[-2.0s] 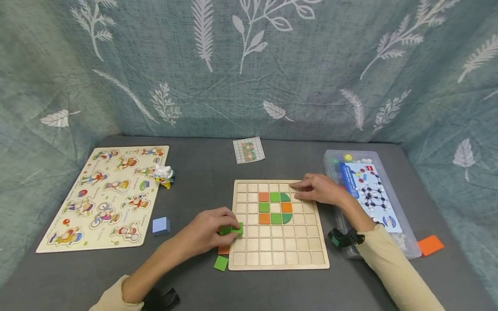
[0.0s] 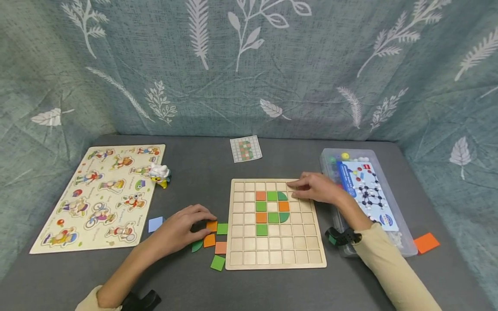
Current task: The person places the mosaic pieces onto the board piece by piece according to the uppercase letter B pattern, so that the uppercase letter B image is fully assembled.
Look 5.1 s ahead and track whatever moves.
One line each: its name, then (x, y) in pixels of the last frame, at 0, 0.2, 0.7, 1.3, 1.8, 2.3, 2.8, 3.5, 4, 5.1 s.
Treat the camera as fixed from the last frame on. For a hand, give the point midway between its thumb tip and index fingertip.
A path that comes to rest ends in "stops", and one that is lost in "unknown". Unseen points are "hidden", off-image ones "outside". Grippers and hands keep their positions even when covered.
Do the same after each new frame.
orange square tile: (212, 225) (213, 223) (213, 222) (264, 229) (277, 230) (278, 232) (274, 230) stops
dark green quarter-circle tile: (160, 247) (160, 247) (160, 247) (160, 247) (160, 247) (160, 247) (160, 247) (161, 246) (161, 246) (203, 237)
left hand: (207, 224) (205, 225) (205, 225) (254, 228) (266, 231) (266, 231) (259, 233) (175, 235) (159, 247) (205, 236)

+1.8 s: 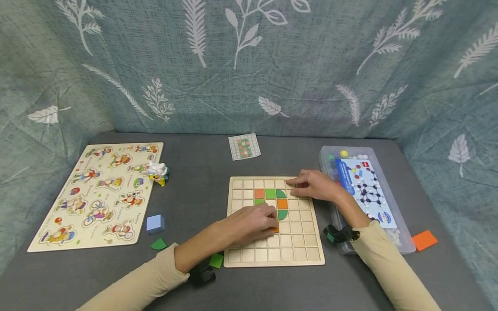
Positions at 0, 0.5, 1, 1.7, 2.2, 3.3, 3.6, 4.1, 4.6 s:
dark green quarter-circle tile: (159, 244) (159, 244) (159, 244) (159, 244) (160, 244) (201, 236) (246, 228) (277, 219) (286, 227)
left hand: (264, 229) (264, 229) (257, 231) (173, 234) (157, 245) (204, 234) (240, 228) (271, 221) (277, 227)

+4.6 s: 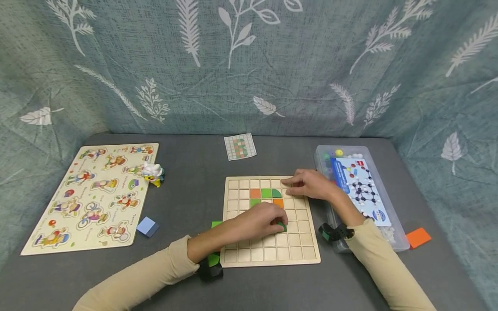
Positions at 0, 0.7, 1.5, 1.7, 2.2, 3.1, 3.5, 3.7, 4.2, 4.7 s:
orange square tile: (203, 238) (203, 238) (203, 238) (203, 238) (203, 239) (205, 232) (246, 238) (256, 241) stops
left hand: (273, 227) (271, 229) (221, 226) (205, 231) (196, 241) (198, 237) (236, 238) (245, 241) (249, 244) (245, 241)

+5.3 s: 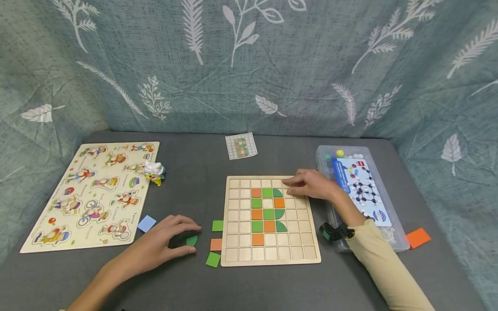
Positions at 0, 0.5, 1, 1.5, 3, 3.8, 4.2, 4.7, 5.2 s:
dark green quarter-circle tile: (191, 241) (191, 244) (190, 246) (254, 258) (283, 253) stops
light green square tile: (217, 225) (217, 225) (217, 225) (217, 225) (217, 225) (217, 226) (218, 226) (215, 225) (270, 240)
left hand: (193, 236) (189, 243) (188, 245) (247, 258) (267, 254) (208, 228) (208, 228) (209, 226) (258, 239)

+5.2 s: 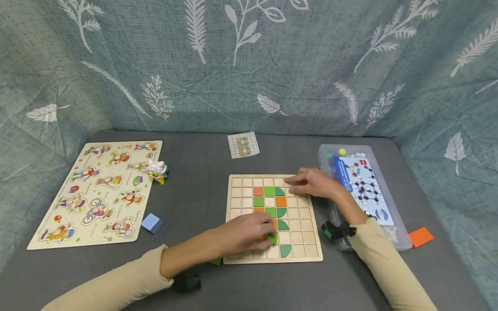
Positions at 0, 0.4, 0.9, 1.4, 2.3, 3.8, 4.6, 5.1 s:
light green square tile: (272, 238) (287, 238) (288, 239) (284, 237) stops
salmon pink square tile: (218, 243) (218, 243) (218, 243) (218, 243) (218, 243) (253, 253) (276, 251) (277, 252)
left hand: (260, 237) (274, 241) (275, 240) (250, 226) (207, 246) (242, 251) (263, 254) (262, 254)

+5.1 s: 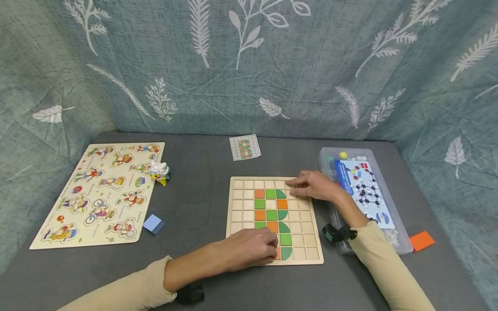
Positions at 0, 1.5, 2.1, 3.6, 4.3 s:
light green square tile: hidden (215, 261) (228, 255) (264, 254) (261, 254)
left hand: (263, 256) (209, 263) (221, 257) (254, 256) (252, 188)
right hand: (277, 187) (278, 188) (278, 188) (278, 187) (263, 182)

